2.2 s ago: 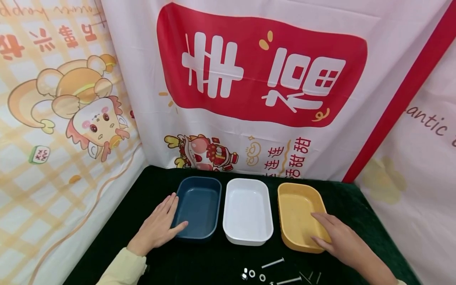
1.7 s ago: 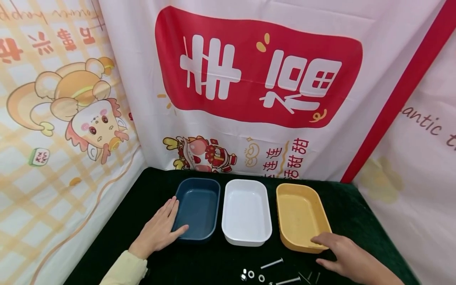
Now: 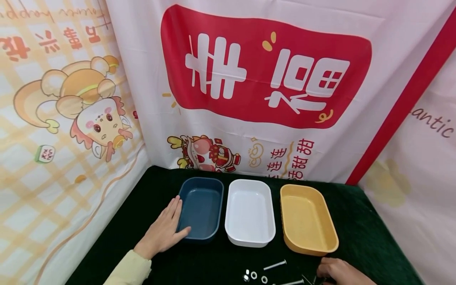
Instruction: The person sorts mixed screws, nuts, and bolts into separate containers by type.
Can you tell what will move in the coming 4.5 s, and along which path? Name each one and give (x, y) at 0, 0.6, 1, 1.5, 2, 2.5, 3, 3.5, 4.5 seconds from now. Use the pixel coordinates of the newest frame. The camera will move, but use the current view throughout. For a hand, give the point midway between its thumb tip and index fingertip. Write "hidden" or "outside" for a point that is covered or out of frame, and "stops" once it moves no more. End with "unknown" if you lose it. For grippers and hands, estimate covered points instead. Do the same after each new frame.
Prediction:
thin brass screw: hidden (321, 282) (318, 277) (297, 262) (268, 240) (242, 228) (218, 216) (192, 206) (192, 206)
right hand: (315, 283) (318, 284) (316, 279) (295, 262) (267, 241) (243, 227) (222, 216) (204, 202) (241, 211)

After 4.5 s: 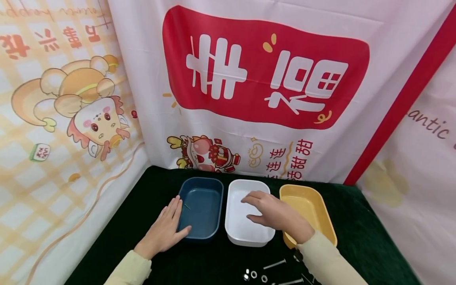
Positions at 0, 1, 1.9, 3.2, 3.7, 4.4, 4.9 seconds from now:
short dark screw: (313, 279) (313, 279) (313, 279) hidden hidden hidden (274, 237)
right hand: (241, 211) (295, 253) (305, 279) (309, 284) (307, 283) (290, 269) (273, 240)

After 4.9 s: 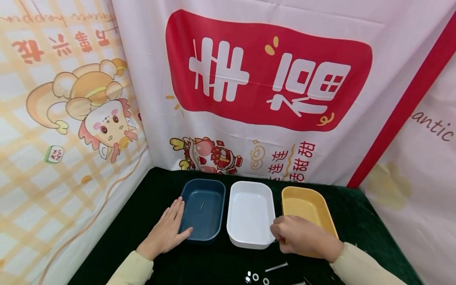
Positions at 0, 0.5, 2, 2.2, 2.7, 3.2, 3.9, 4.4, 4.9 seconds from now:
short dark screw: (275, 240) (251, 226) (203, 211) stops
right hand: (274, 242) (251, 227) (221, 201) (226, 203) (242, 213) (272, 235) (298, 268) (303, 281) outside

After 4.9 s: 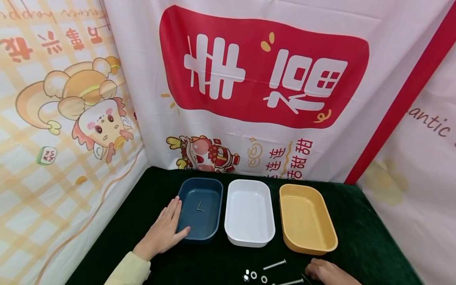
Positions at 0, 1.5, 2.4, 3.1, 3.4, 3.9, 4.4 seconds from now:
long dark screw: (306, 279) (310, 279) (284, 246) (252, 223) (238, 217) (215, 215) (203, 211)
right hand: (303, 282) (307, 282) (282, 250) (252, 226) (237, 220) (215, 217) (200, 212)

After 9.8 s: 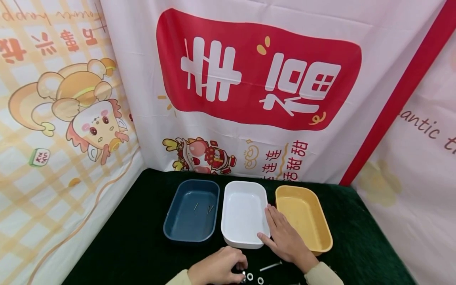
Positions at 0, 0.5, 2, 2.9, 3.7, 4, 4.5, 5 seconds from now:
silver hex nut: (243, 279) (243, 280) (241, 279) (234, 276) (233, 232) (235, 221) hidden hidden
left hand: (243, 273) (243, 274) (241, 282) (233, 275) (233, 234) (234, 223) (238, 212) (236, 214)

